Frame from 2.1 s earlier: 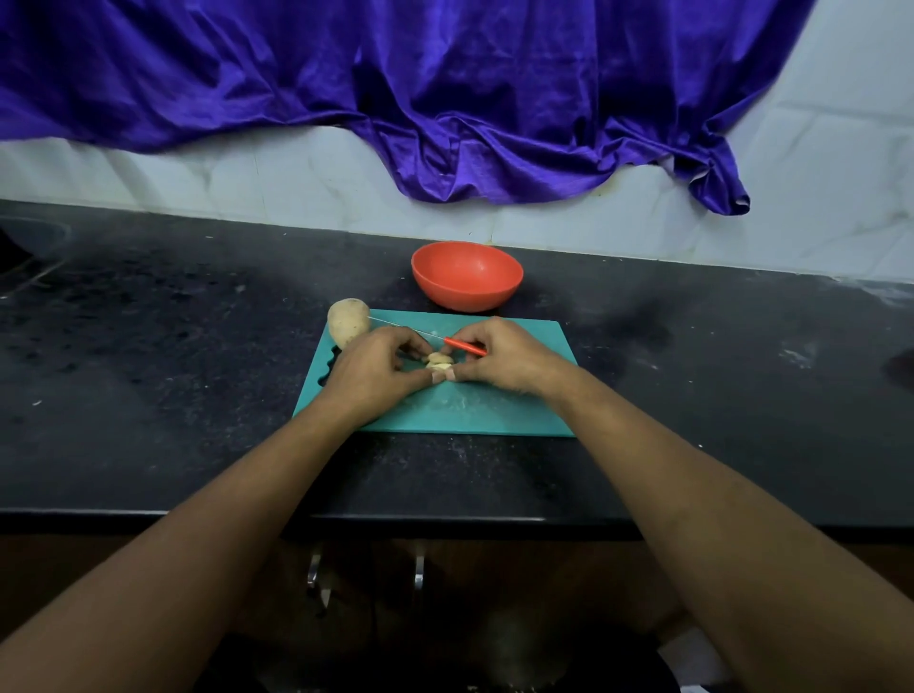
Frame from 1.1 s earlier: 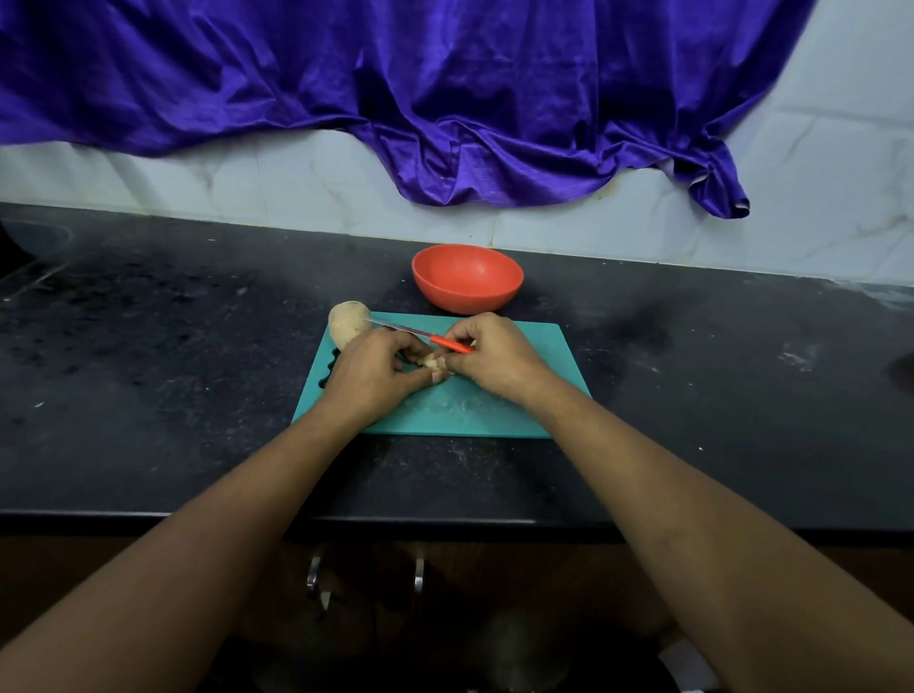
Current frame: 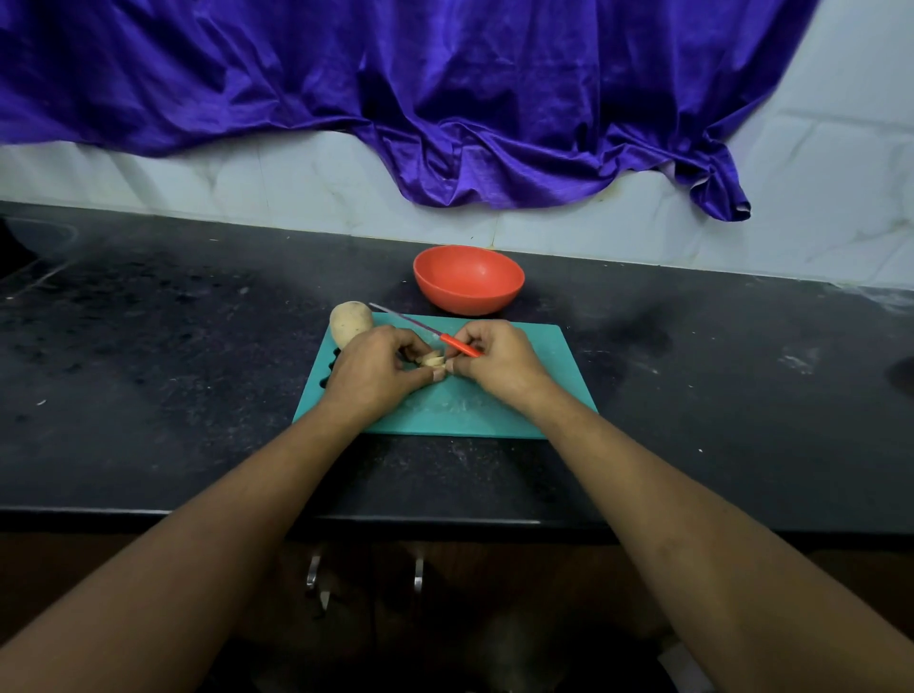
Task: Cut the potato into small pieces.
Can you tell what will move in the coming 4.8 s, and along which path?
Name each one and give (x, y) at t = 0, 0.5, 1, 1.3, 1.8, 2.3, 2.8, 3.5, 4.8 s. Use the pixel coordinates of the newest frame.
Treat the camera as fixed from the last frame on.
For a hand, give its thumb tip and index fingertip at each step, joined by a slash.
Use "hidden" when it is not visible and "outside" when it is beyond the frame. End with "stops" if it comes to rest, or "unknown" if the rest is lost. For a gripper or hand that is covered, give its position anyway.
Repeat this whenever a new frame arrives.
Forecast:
small knife with orange handle: (438, 336) (465, 350) (453, 360) (455, 361) (453, 362) (475, 365) (451, 360) (464, 385) hidden
right hand: (445, 371)/(447, 363) (478, 348)/(462, 329) (466, 362)/(447, 342) (465, 361)/(448, 343) (462, 366)/(445, 354) (481, 368)/(466, 349) (461, 361)/(443, 347) (473, 385)/(456, 366) (452, 391)/(437, 364)

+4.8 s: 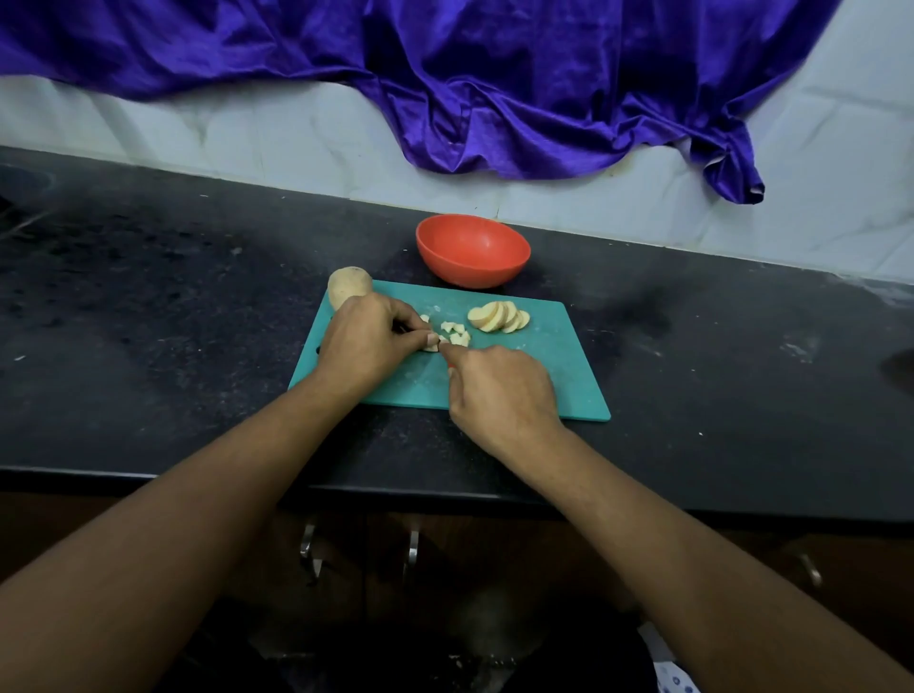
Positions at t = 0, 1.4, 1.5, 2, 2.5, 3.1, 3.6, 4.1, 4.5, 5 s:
small knife with orange handle: hidden (440, 349) (434, 337) (465, 340) (437, 348) (423, 335) (483, 355) (514, 337) (543, 334) (546, 334)
bunch of small cut potato pieces: (444, 339) (434, 336) (441, 337) (437, 341) (438, 331) (453, 339) (453, 339) (462, 344) (472, 349) (472, 349)
left hand: (435, 336)/(430, 333) (428, 344)/(424, 329) (430, 343)/(425, 329) (429, 344)/(425, 329) (423, 343)/(421, 336) (422, 340)/(420, 338) (414, 340)/(419, 327) (447, 337)/(448, 321) (427, 310)/(445, 299) (462, 328)/(469, 320)
right hand: (454, 364)/(439, 336) (449, 352)/(435, 334) (449, 360)/(432, 330) (471, 342)/(460, 323) (444, 349)/(430, 329) (447, 368)/(432, 324) (487, 357)/(475, 349) (527, 335)/(515, 326) (555, 335)/(544, 325) (556, 334)/(545, 322)

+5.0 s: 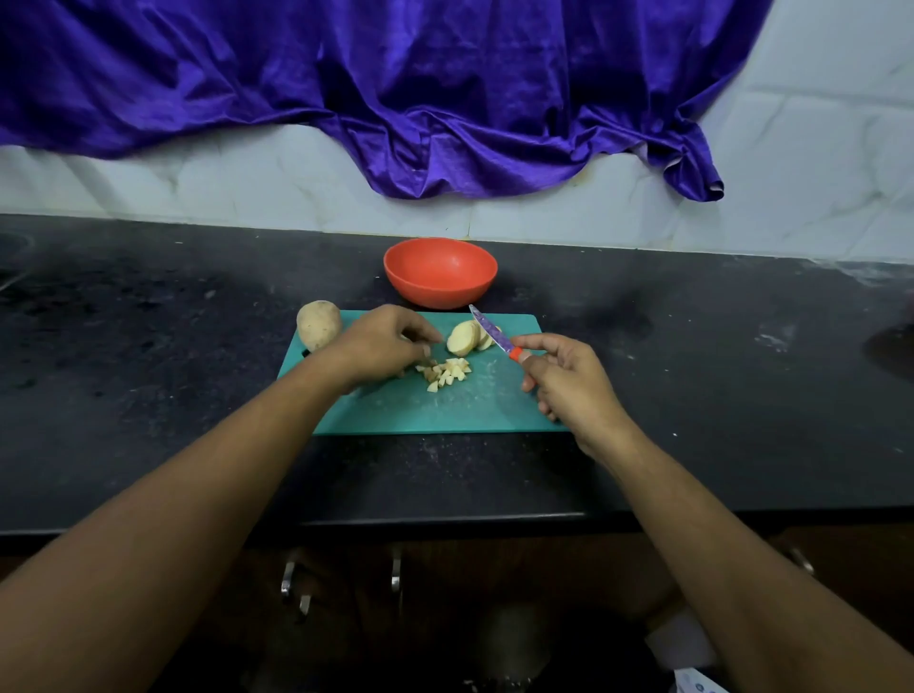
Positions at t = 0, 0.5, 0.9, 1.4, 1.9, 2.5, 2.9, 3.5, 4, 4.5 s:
small knife with orange handle: (511, 350) (528, 347) (558, 345) (546, 338) (527, 309) (478, 303) (411, 313) (474, 325) (459, 327) (521, 336)
bunch of small cut potato pieces: (446, 372) (468, 371) (515, 370) stops
stack of round potato slices: (468, 337) (468, 337) (468, 337) (468, 337) (468, 337) (458, 329) (395, 339) (406, 350) (386, 337) hidden
notched potato slice: hidden hidden hidden hidden (487, 352) (472, 353) (405, 364) (401, 367) (401, 367) (411, 371)
left hand: (430, 351)/(437, 342) (457, 396)/(463, 374) (515, 387)/(513, 360) (489, 390)/(495, 370) (460, 357)/(454, 316) (473, 355)/(462, 314) (403, 361)/(398, 321) (395, 358)/(433, 356) (394, 340)/(410, 318) (410, 373)/(423, 356)
right hand: (521, 349)/(510, 338) (536, 347)/(527, 336) (569, 347)/(556, 338) (557, 340)/(545, 337) (525, 327)/(527, 325) (467, 328)/(478, 331) (401, 333)/(414, 341) (467, 338)/(475, 351) (451, 335)/(457, 347) (498, 370)/(519, 362)

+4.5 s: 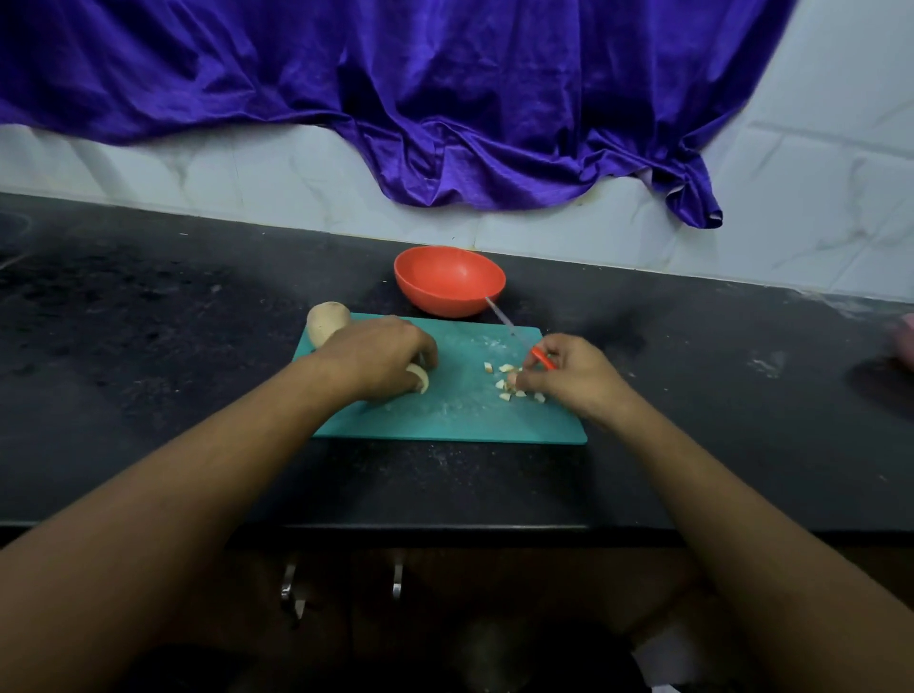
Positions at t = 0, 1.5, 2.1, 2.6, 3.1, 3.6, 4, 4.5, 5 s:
small knife with orange handle: (530, 349) (590, 299) (547, 314) (535, 326) (571, 313) (534, 309) (494, 342) (524, 329) (520, 333)
bunch of small cut potato pieces: (514, 383) (503, 352) (503, 352) (503, 352) (503, 352) (499, 354) (496, 351) (491, 344) (491, 344)
notched potato slice: (418, 377) (445, 367) (446, 368) (445, 370) (445, 374) (449, 375) (448, 375) (450, 375) (446, 368)
left hand: (419, 379)/(432, 363) (448, 363)/(460, 354) (447, 365)/(462, 354) (446, 366)/(463, 358) (446, 366)/(464, 361) (442, 363)/(463, 358) (447, 363)/(450, 355) (449, 361)/(449, 359) (447, 365)/(452, 352)
right hand: (507, 380)/(527, 374) (562, 304)/(556, 308) (539, 325)/(524, 323) (533, 334)/(520, 337) (563, 335)/(549, 337) (524, 334)/(517, 332) (482, 368)/(468, 369) (502, 353)/(487, 351) (498, 344)/(485, 346)

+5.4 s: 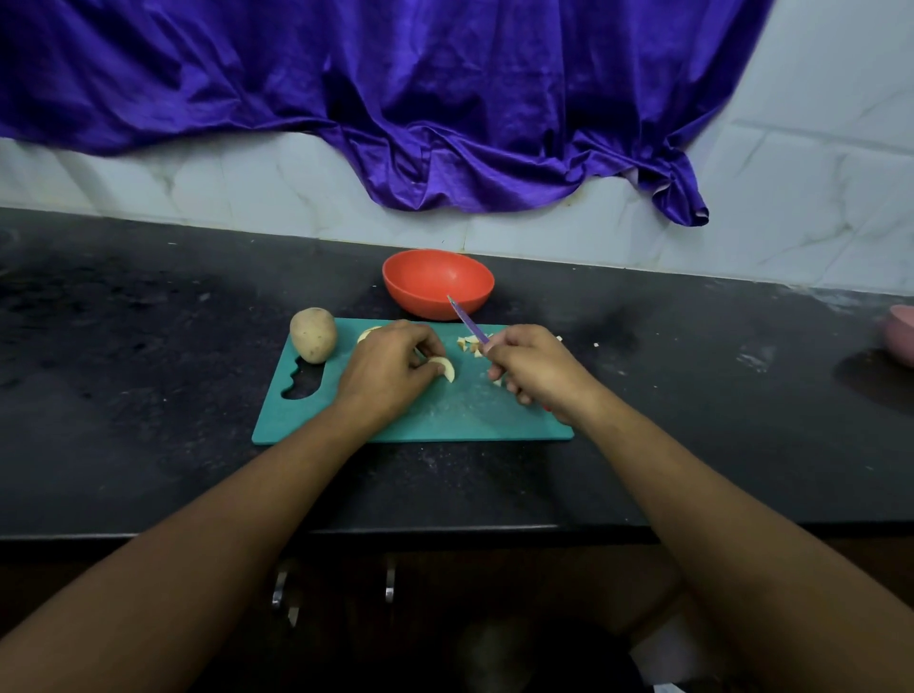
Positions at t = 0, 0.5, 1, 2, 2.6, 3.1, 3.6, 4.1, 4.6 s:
small knife with orange handle: (483, 339) (493, 359) (469, 374) (461, 389) (472, 374) (455, 393) (461, 376) (464, 389) (447, 380)
right hand: (489, 348)/(483, 354) (505, 377)/(487, 367) (478, 382)/(457, 351) (469, 388)/(448, 358) (480, 379)/(461, 349) (464, 395)/(447, 358) (467, 376)/(447, 351) (473, 391)/(455, 362) (455, 382)/(438, 355)

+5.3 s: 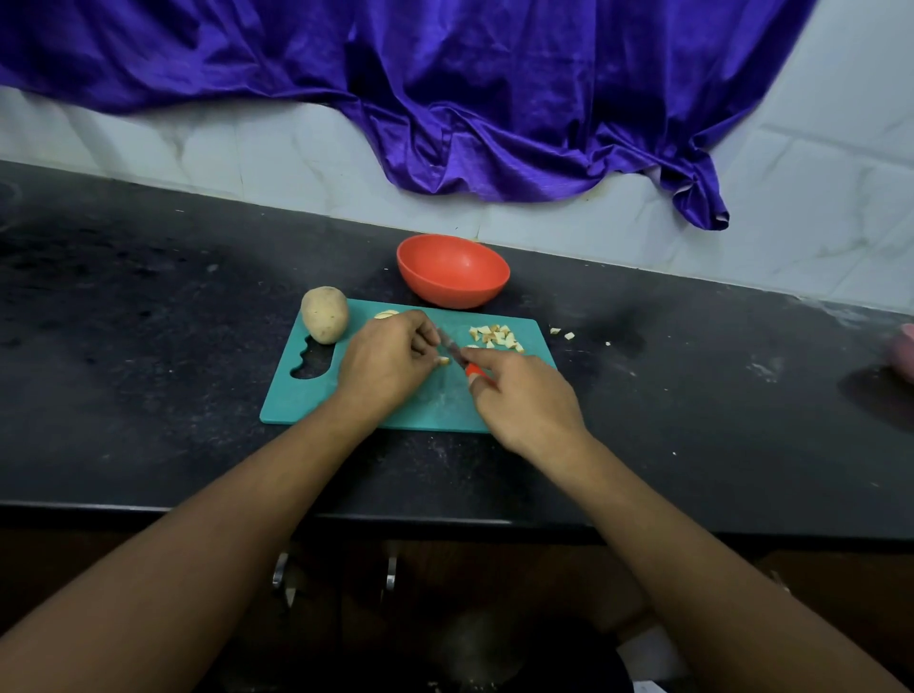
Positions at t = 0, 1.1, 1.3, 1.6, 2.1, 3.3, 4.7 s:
small knife with orange handle: (467, 366) (512, 375) (487, 371) (493, 362) (495, 365) (486, 374) (480, 347)
notched potato slice: (443, 360) (478, 356) (458, 358) (455, 360) (465, 360) (447, 361) hidden
left hand: (434, 358)/(434, 348) (439, 360)/(447, 353) (444, 363)/(447, 346) (456, 359)/(453, 339) (467, 357)/(463, 347) (432, 338)/(434, 334) (397, 330)/(393, 306)
right hand: (475, 367)/(462, 340) (524, 379)/(505, 354) (504, 377)/(477, 347) (505, 367)/(485, 337) (503, 366)/(486, 338) (496, 380)/(480, 343) (488, 351)/(477, 330)

